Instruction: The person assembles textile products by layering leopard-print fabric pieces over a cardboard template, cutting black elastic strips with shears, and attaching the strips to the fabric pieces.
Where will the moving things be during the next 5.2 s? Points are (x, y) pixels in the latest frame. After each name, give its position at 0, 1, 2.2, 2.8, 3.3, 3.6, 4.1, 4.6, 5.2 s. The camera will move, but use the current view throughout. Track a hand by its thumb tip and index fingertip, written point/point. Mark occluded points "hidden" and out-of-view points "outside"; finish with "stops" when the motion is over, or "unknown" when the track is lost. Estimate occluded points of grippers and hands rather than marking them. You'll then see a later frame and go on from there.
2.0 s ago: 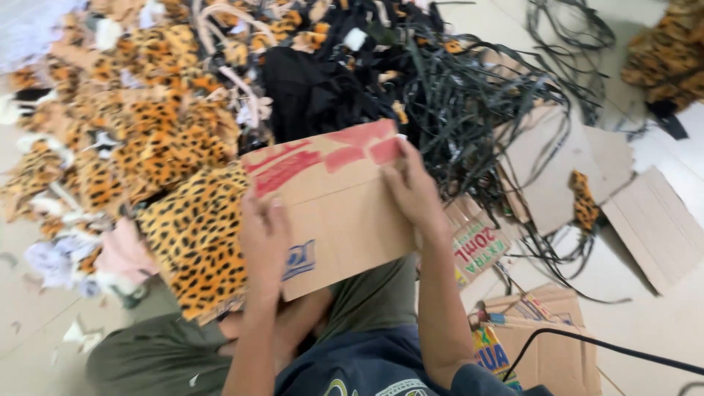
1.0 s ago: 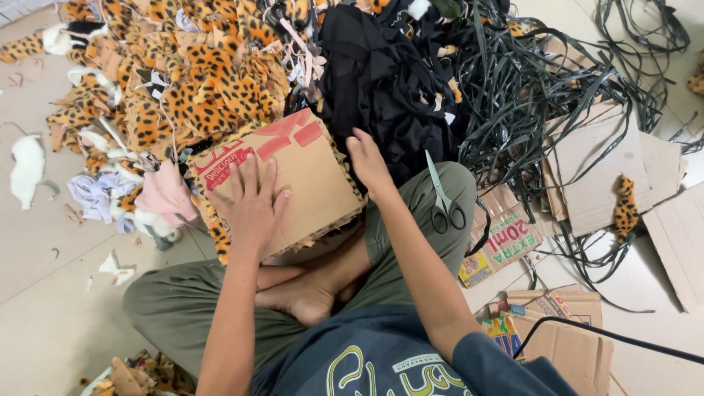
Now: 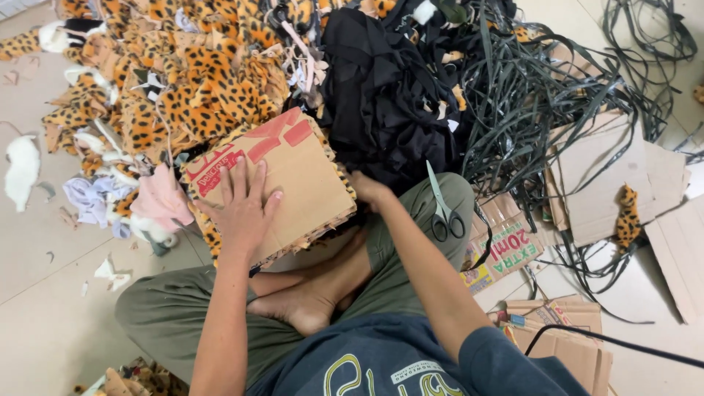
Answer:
left hand: (276, 191)/(263, 166) (270, 193)/(256, 166) stops
right hand: (341, 171)/(348, 176) (337, 196)/(347, 195) (338, 208)/(338, 205) (342, 213)/(338, 201) (342, 215)/(351, 199) (344, 212)/(344, 204) (337, 209)/(334, 197) (335, 208)/(332, 195) (337, 221)/(335, 200)

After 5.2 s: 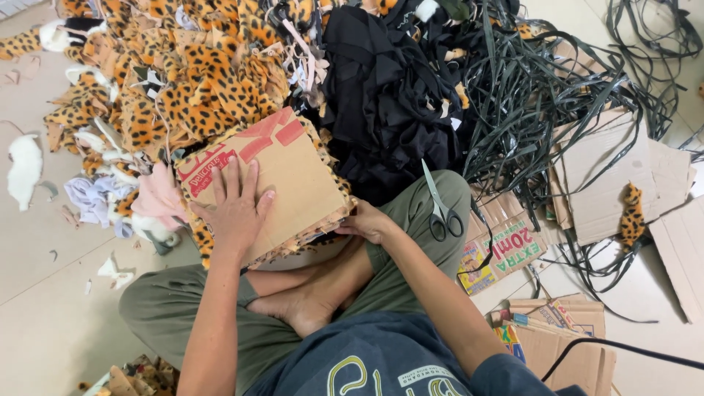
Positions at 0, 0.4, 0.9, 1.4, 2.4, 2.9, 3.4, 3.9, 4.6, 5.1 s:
cardboard sheet with red and blue print: (265, 185) (265, 184) (267, 185) (266, 189) (265, 187) (266, 187) (272, 192) (275, 201) (285, 208) (288, 205)
left hand: (268, 191)/(254, 166) (267, 190)/(254, 165) (269, 191)/(256, 166) (269, 192)/(256, 166) (269, 191)/(255, 166) (270, 194)/(256, 166) (278, 210)/(260, 176) (263, 204)/(228, 175) (246, 197)/(199, 195) (313, 119)/(295, 99)
right hand: (338, 222)/(335, 201) (340, 221)/(340, 203) (336, 221)/(354, 206) (333, 224)/(337, 215) (344, 220)/(342, 218) (343, 217)/(343, 211) (335, 187)/(337, 176) (261, 187)/(256, 156) (277, 195)/(274, 163) (364, 63)/(366, 36)

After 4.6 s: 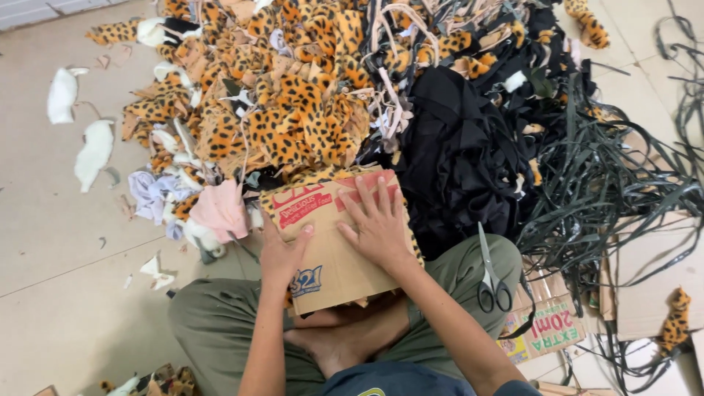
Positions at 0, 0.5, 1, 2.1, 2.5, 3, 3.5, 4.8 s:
black fabric piece: hidden hidden (448, 135) (465, 117) (376, 136) (358, 122) (324, 196) (345, 199)
left hand: (312, 223)/(263, 210) (396, 166)/(380, 143) (418, 166)/(413, 151) (423, 88)/(418, 83) (337, 122)/(346, 112) (316, 121)/(301, 69) (271, 190)/(267, 176) (318, 226)/(298, 198)
right hand: (338, 226)/(341, 195) (444, 120)/(453, 96) (454, 135)/(456, 122) (472, 149)/(483, 150) (438, 146)/(433, 120) (362, 103)/(360, 66) (389, 155)/(384, 138) (370, 206)/(382, 177)

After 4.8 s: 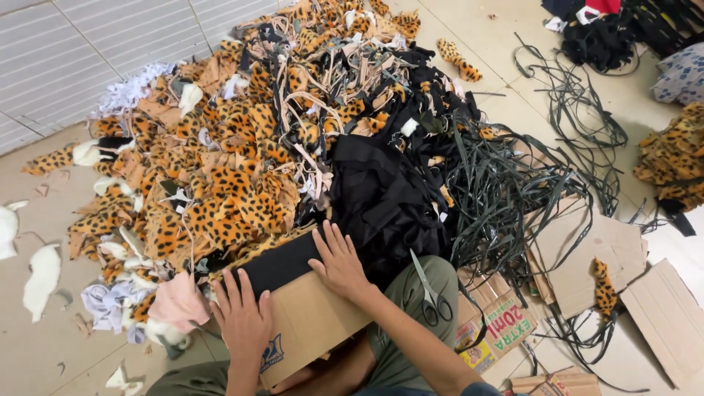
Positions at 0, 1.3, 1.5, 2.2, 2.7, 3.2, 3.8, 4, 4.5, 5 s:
black fabric piece: (280, 264) (265, 276) stops
black fabric piece: hidden (326, 251) (361, 201) (362, 228) (334, 265) (292, 299) (289, 300) (286, 302) (290, 293) (305, 285)
left hand: (267, 294)/(241, 273) (318, 258)/(322, 229) (354, 189)/(360, 163) (343, 214)/(336, 213) (305, 287)/(297, 284) (238, 308)/(234, 307) (226, 310)/(223, 311) (218, 311)/(215, 313) (224, 308)/(220, 312) (301, 271)/(284, 245)
right hand: (312, 260)/(317, 230) (376, 234)/(380, 218) (389, 212)/(395, 205) (362, 194)/(359, 197) (357, 236)/(348, 227) (337, 264)/(338, 260) (327, 267)/(333, 264) (329, 271)/(329, 259) (335, 258)/(347, 254) (341, 255)/(345, 251)

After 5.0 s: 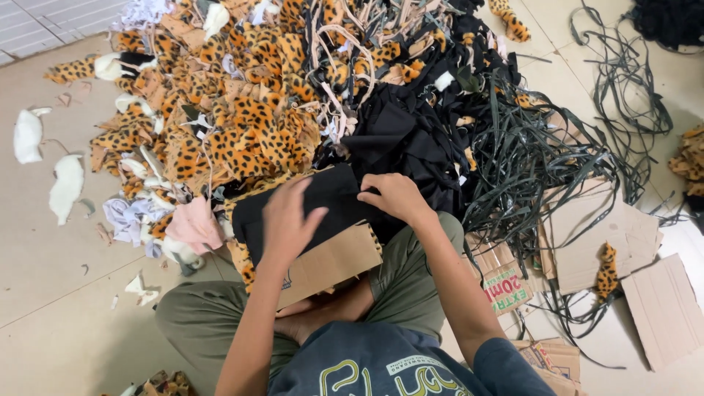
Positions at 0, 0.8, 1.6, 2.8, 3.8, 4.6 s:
black-handled scissors: hidden (440, 240) (405, 249) (381, 236) (377, 226) (377, 217)
black fabric piece: (324, 220) (332, 224) (325, 225) (314, 237) (315, 234) (319, 232)
left hand: (323, 205)/(309, 177) (373, 197)/(394, 186) (358, 202)/(371, 187) (361, 225)/(360, 218) (358, 222)/(360, 215) (362, 221)/(367, 210)
right hand: (363, 197)/(367, 194) (439, 264)/(445, 249) (405, 272)/(392, 256) (387, 253)/(368, 245) (379, 249)/(371, 241) (379, 238)/(370, 236)

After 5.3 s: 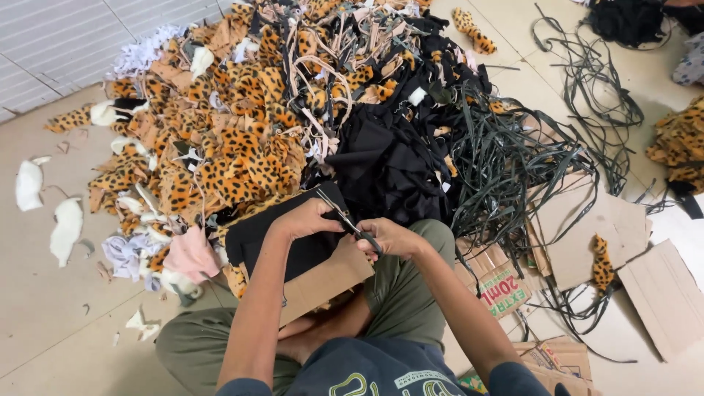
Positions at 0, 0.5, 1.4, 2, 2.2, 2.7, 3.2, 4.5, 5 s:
black-handled scissors: (350, 224) (361, 189) (365, 181) (357, 189) (355, 189) (402, 191) (394, 129) (398, 181) (426, 143)
black fabric piece: (306, 251) (309, 243) (308, 248) (286, 245) (284, 243) (298, 238) (289, 242) stops
black fabric piece: hidden hidden hidden hidden hidden (355, 162) (359, 161) (368, 198) (386, 179)
left hand: (348, 230)/(345, 226) (343, 223)/(348, 211) (337, 237)/(336, 207) (239, 256)/(235, 246) (232, 244)/(226, 236) (254, 234)/(244, 223) (360, 168)/(351, 164) (358, 185)/(361, 170) (375, 190)/(368, 185)
right hand: (353, 247)/(358, 245) (352, 215)/(357, 197) (355, 209)/(364, 189) (355, 215)/(363, 197) (354, 214)/(361, 197) (406, 217)/(410, 197) (377, 148)/(397, 139) (386, 209)/(395, 188) (399, 165)/(414, 152)

